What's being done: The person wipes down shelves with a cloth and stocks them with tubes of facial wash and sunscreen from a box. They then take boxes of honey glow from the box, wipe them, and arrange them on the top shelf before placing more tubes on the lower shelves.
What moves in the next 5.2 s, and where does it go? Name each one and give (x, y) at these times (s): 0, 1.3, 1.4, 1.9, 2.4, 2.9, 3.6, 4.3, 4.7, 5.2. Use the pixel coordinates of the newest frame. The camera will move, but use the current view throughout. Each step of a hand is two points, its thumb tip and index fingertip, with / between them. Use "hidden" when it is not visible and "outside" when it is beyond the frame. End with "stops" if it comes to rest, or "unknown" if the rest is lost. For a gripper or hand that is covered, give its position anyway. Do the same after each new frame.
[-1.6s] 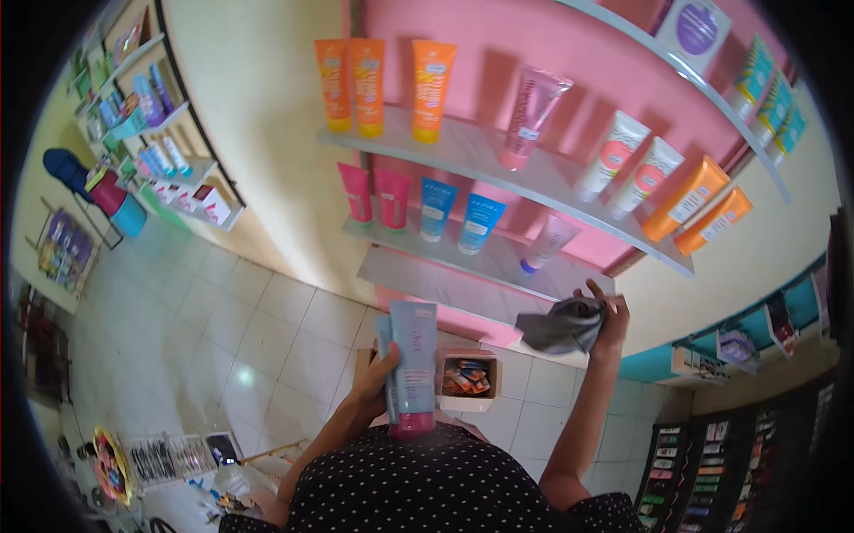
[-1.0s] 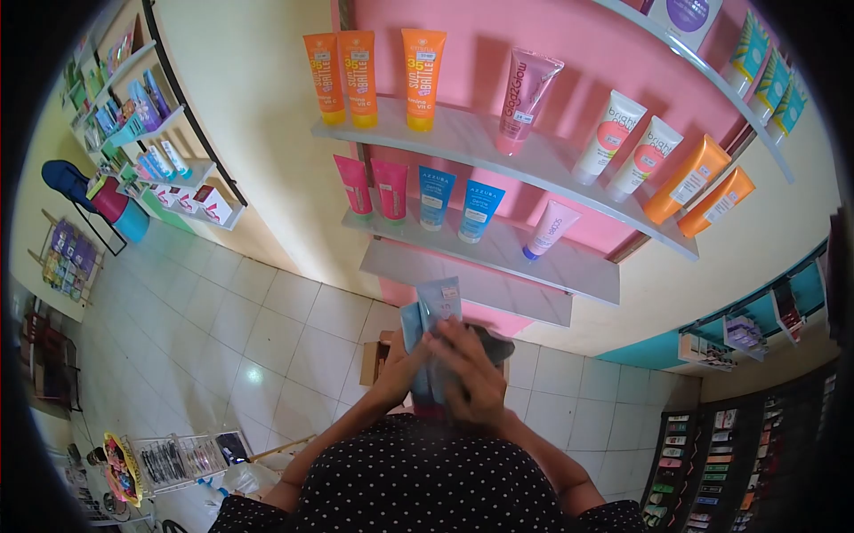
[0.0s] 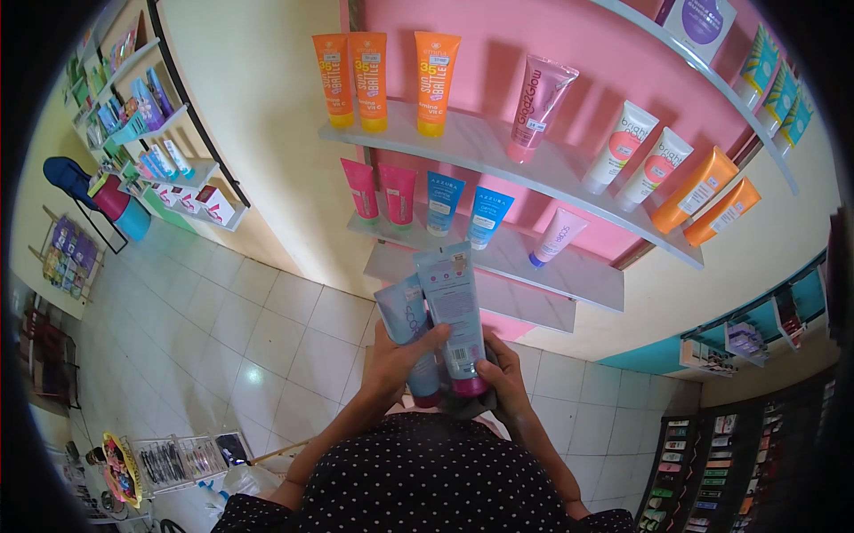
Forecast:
gray cloth: (470, 404) (485, 405) (488, 409) (511, 336) (734, 214) hidden hidden hidden hidden (325, 234)
light blue tube with pink cap: (454, 317) (462, 300) (472, 295) (518, 233) (703, 2) hidden hidden hidden hidden hidden
light blue tube with pink cap: (407, 330) (407, 297) (416, 293) (447, 274) (310, 233) (279, 253) (273, 258) (269, 264) (270, 270) (345, 176)
left hand: (447, 330)/(436, 305) (439, 308)/(433, 276) (453, 309)/(441, 272) (490, 301)/(460, 231) (363, 270)/(355, 167) (316, 259)/(309, 222) (301, 259)/(303, 229) (294, 268)/(300, 236) (289, 271)/(301, 245) (288, 183)/(386, 169)
right hand: (477, 365)/(465, 335) (474, 359)/(471, 333) (472, 363)/(469, 323) (484, 317)/(497, 277) outside unknown

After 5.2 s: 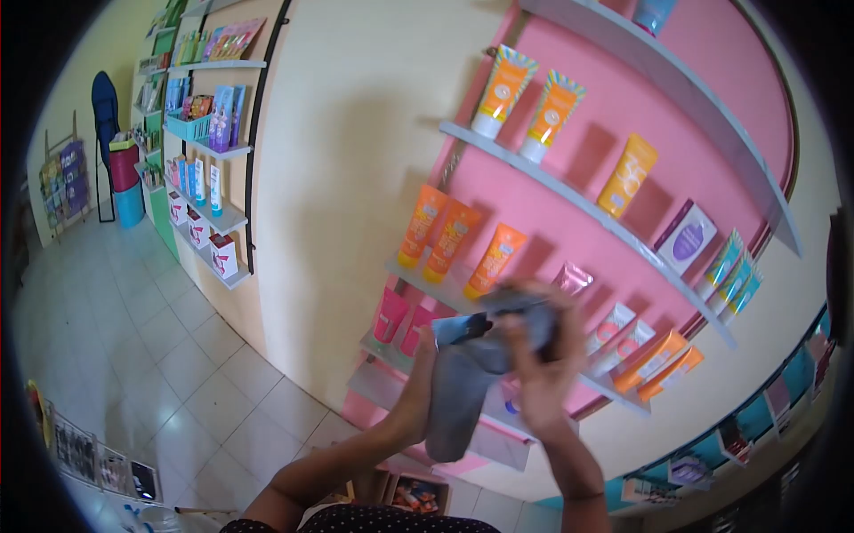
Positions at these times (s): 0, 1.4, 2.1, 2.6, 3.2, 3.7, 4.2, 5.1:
gray cloth: (470, 373) (744, 128) (726, 124) (729, 126) (545, 469) (498, 426) (478, 467) (499, 458)
light blue tube with pink cap: (456, 330) (739, 46) (700, 41) (701, 42) hidden hidden (700, 49) (700, 49)
pale lilac tube with purple cap: (512, 397) (512, 397) (512, 397) (512, 397) (512, 397) (535, 389) (478, 445) (532, 362)
left hand: (421, 322)/(477, 331) (442, 356)/(447, 324) (353, 368)/(355, 355) (358, 381)/(358, 366) (373, 413)/(371, 399) (409, 438)/(408, 421) (455, 465)/(457, 439) (513, 431)/(506, 405)
right hand: (506, 324)/(521, 289) (726, 54)/(731, 72) (696, 59)/(704, 75) (704, 55)/(703, 70) (568, 430)/(580, 425) (512, 397)/(534, 398) (462, 460)/(477, 444) (510, 410)/(517, 382)

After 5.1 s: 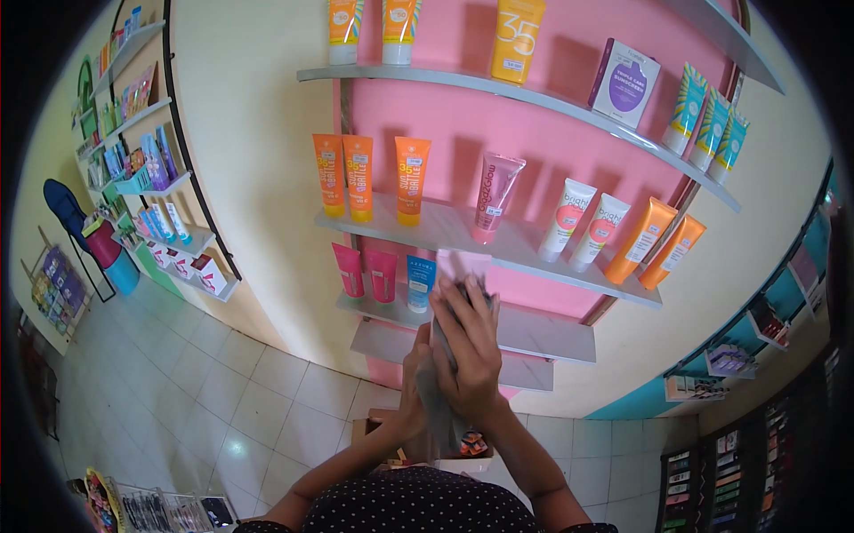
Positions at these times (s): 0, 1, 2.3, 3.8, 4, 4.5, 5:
gray cloth: (442, 393) (673, 257) outside (411, 463) (410, 467) (421, 458) (408, 460)
pale lilac tube with purple cap: (462, 273) (711, 66) hidden hidden hidden hidden hidden
yellow Honey Glow box: hidden hidden hidden (389, 457) (389, 457) (397, 439) (395, 439)
left hand: (458, 359)/(450, 329) (458, 358)/(446, 284) (348, 356)/(337, 330) (376, 462)/(372, 455) (381, 455)/(374, 448) (384, 447)/(368, 443) (391, 451)/(375, 447)
right hand: (446, 334)/(437, 301) (690, 123)/(682, 114) outside (398, 458)/(408, 454) (398, 463)/(405, 455) (406, 453)/(409, 447) (394, 453)/(400, 448)

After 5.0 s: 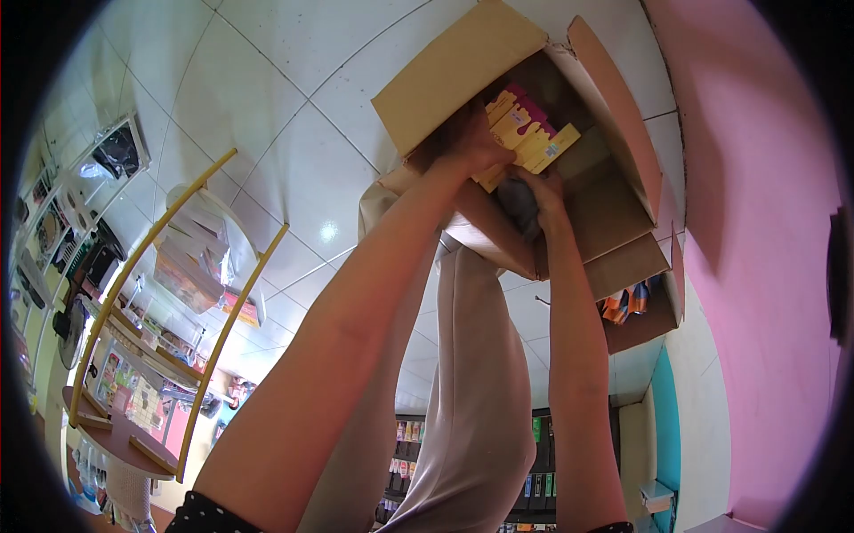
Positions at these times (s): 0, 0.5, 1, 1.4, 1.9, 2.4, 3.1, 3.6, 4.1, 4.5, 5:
gray cloth: (519, 207) (538, 234) outside hidden hidden hidden hidden hidden hidden hidden hidden
yellow Honey Glow box: (550, 149) (565, 167) hidden hidden hidden hidden hidden hidden hidden hidden hidden
yellow Honey Glow box: (523, 144) (524, 197) hidden hidden hidden hidden hidden hidden hidden hidden hidden
left hand: (508, 153)/(481, 102) (531, 175)/(493, 113) unknown
right hand: (510, 166)/(531, 153) (529, 200)/(539, 184) outside unknown

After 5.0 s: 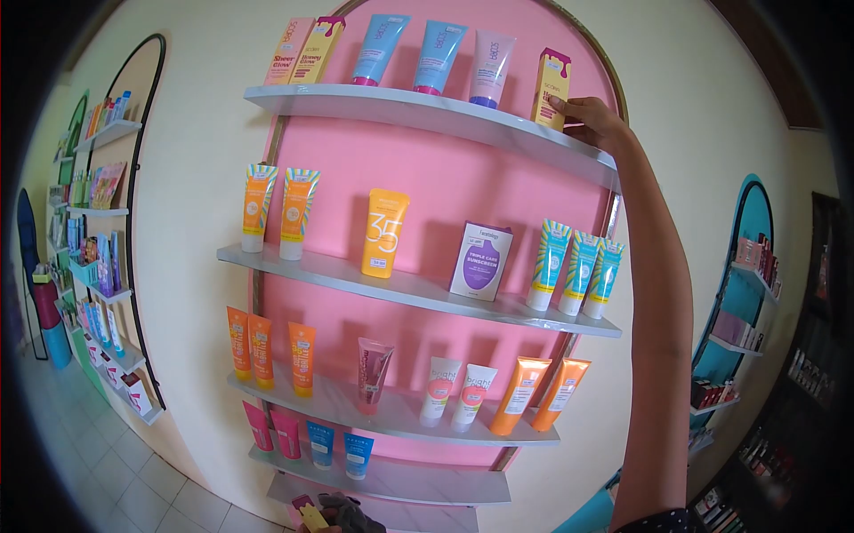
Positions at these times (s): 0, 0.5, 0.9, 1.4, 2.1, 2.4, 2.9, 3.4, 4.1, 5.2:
gray cloth: (347, 514) (348, 515) (414, 492) (418, 489) (341, 480) (304, 489) (286, 499) (287, 498) (292, 498) outside
yellow Honey Glow box: (310, 514) (299, 514) (355, 503) (389, 516) (473, 487) (671, 130) (597, 110) (585, 105) (583, 105) hidden
left hand: (336, 527)/(335, 525) (322, 522)/(326, 509) (376, 503)/(373, 491) (362, 498)/(377, 500) (361, 512)/(361, 485) (316, 506)/(318, 490) (299, 510)/(305, 501) (300, 510)/(301, 499) (306, 511)/(308, 498) outside
right hand: (548, 100)/(552, 112) (595, 254)/(595, 227) (401, 517)/(407, 487) (426, 494)/(420, 481) (462, 529)/(458, 480) (656, 155)/(650, 146) (593, 131)/(591, 131) (584, 128)/(581, 131) (585, 126)/(581, 130) outside

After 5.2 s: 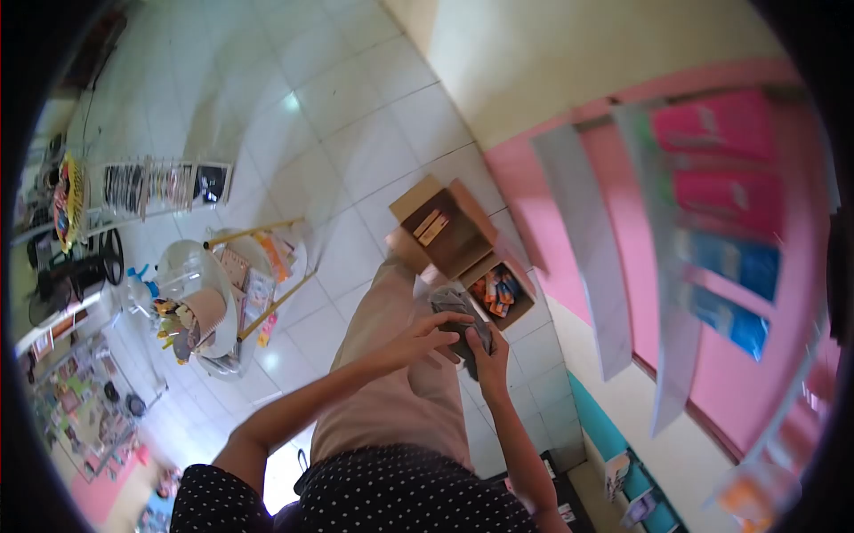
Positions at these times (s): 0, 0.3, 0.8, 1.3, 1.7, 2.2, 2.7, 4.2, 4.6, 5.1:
gray cloth: (462, 324) (455, 271) (433, 248) (454, 257) (471, 282) (567, 439) (663, 395) (645, 515) (638, 518) outside
yellow Honey Glow box: (434, 229) (434, 229) (442, 222) (448, 239) (461, 251) (587, 421) (691, 398) (691, 410) stops
bunch of yellow Honey Glow boxes: (426, 223) (426, 223) (434, 218) (438, 232) (438, 243) (489, 402) (563, 478) (615, 506) (621, 502) (643, 523)
left hand: (458, 332)/(468, 317) (427, 260)/(426, 246) (434, 225)/(428, 223) (447, 238)/(443, 234) (444, 256)/(445, 245) (481, 413)/(517, 380) (563, 484)/(588, 447) (612, 511)/(630, 487) (615, 513)/(640, 477) outside/(674, 493)
right hand: (466, 333)/(473, 325) (462, 268)/(467, 262) (433, 229)/(437, 229) (448, 243)/(449, 240) (461, 260)/(461, 251) (575, 409)/(580, 386) (696, 383)/(686, 374) (605, 527)/(642, 522) outside/(632, 521) (611, 532)/(632, 510)

